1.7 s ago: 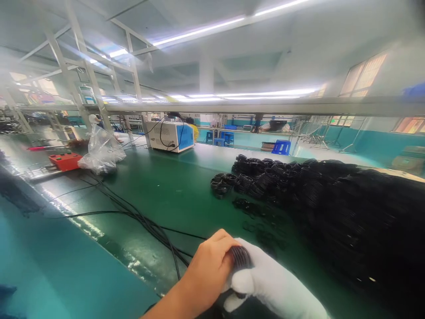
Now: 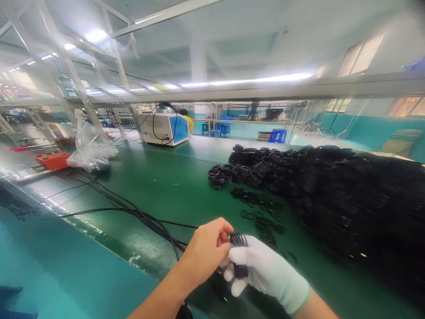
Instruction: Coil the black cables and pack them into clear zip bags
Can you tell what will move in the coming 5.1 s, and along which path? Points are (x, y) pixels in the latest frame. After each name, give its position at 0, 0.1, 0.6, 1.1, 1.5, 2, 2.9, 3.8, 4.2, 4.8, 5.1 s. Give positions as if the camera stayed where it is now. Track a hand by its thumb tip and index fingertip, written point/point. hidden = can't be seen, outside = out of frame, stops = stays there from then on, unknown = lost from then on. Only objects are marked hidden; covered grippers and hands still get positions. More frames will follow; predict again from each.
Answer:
black cable: (239, 253) (238, 256) (242, 251) (253, 231) (255, 228) (256, 241) (239, 241) (259, 234) (238, 243) (235, 237) (237, 234)
left hand: (227, 244)/(232, 237) (225, 243)/(231, 244) (226, 236)/(230, 234) (236, 210)/(236, 212) (239, 234)/(235, 236) (223, 262)/(225, 258) (229, 246)/(233, 250) (230, 213)/(233, 211) (229, 229)/(245, 216) (223, 228)/(236, 222) (225, 221)/(235, 218)
right hand: (232, 255)/(224, 256) (228, 263)/(223, 263) (233, 262)/(231, 262) (246, 228)/(239, 222) (247, 221)/(243, 218) (245, 259)/(244, 248) (233, 249)/(231, 239) (247, 253)/(238, 226) (247, 240)/(227, 232) (234, 254)/(225, 228) (237, 237)/(228, 227)

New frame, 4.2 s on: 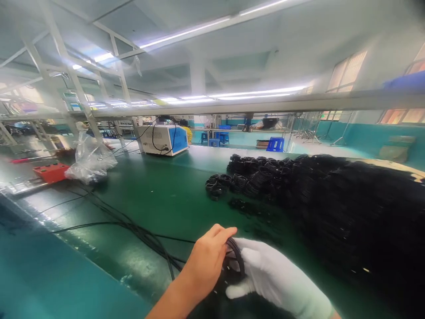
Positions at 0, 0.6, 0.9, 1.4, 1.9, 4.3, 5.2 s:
black cable: (233, 261) (231, 255) (233, 251) (233, 253) (232, 244) hidden hidden
black cable: hidden hidden hidden hidden hidden (145, 245) (221, 279)
left hand: (224, 245)/(241, 231) (219, 244)/(232, 237) (222, 237)/(231, 233) (223, 248)/(230, 237) (220, 223)/(223, 223) (135, 240)/(141, 240) (228, 290)/(234, 281)
right hand: (241, 258)/(222, 249) (228, 273)/(221, 244) (232, 255)/(224, 243) (239, 238)/(220, 246) (238, 245)/(227, 239) outside (204, 280)/(200, 287)

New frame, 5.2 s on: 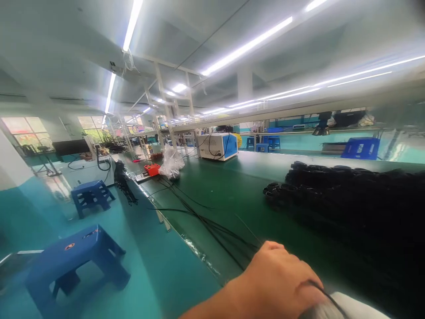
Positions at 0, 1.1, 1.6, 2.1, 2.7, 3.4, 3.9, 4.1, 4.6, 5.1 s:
black cable: (315, 286) (388, 292) (352, 290) (368, 282) (349, 291) (349, 297) (349, 292) (354, 278) (330, 315) (341, 283)
right hand: (294, 278)/(286, 283) (415, 236)/(397, 230) (354, 292)/(317, 283) (385, 245)/(374, 251) (362, 309)/(332, 293) (343, 287)/(325, 279) (375, 277)/(336, 259) (355, 254)/(334, 242) (332, 313)/(317, 303) (345, 259)/(324, 245)

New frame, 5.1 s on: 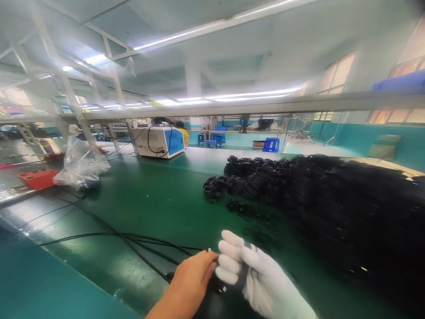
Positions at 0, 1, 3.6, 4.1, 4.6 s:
black cable: (244, 269) (230, 303) (243, 306) (245, 317) (236, 307)
left hand: (215, 265)/(223, 271) (226, 286)/(224, 276) (232, 295)/(245, 284) (234, 303)/(252, 304) (223, 293)/(240, 293)

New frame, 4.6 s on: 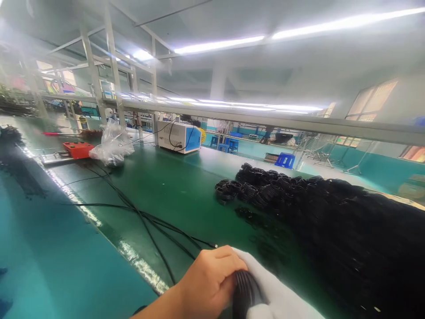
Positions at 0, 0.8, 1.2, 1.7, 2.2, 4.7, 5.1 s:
black cable: (246, 293) (246, 276) (242, 278) (238, 278) (250, 273) (247, 265) (248, 263)
left hand: (236, 278)/(251, 282) (234, 255)/(238, 260) (230, 262)/(236, 258) (227, 260)/(233, 258) (231, 266)/(235, 264) (251, 304)/(253, 260) (237, 265)/(242, 275)
right hand: (238, 318)/(228, 257) (240, 270)/(230, 273) (236, 271)/(229, 280) (231, 272)/(221, 273) (243, 265)/(235, 268) (236, 290)/(236, 239) (243, 280)/(243, 261)

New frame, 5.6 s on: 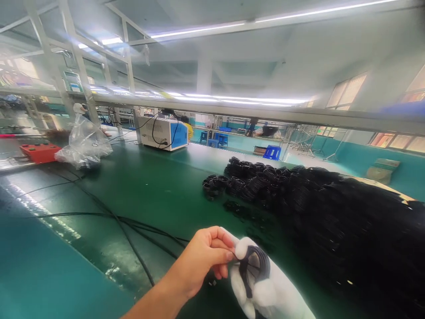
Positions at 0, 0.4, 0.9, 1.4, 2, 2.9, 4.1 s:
black cable: (254, 269) (247, 262) (234, 252) (229, 255) (228, 256) (229, 258) (217, 173)
left hand: (236, 256)/(232, 249) (229, 245)/(237, 231) (240, 246)/(234, 239) (230, 256)/(227, 259) (217, 251)/(224, 251) (216, 244)/(224, 235) (214, 173)/(212, 173)
right hand: (256, 293)/(238, 257) (249, 278)/(224, 252) (223, 266)/(222, 245) (225, 272)/(221, 247) (228, 270)/(219, 248) (235, 244)/(216, 251) unknown

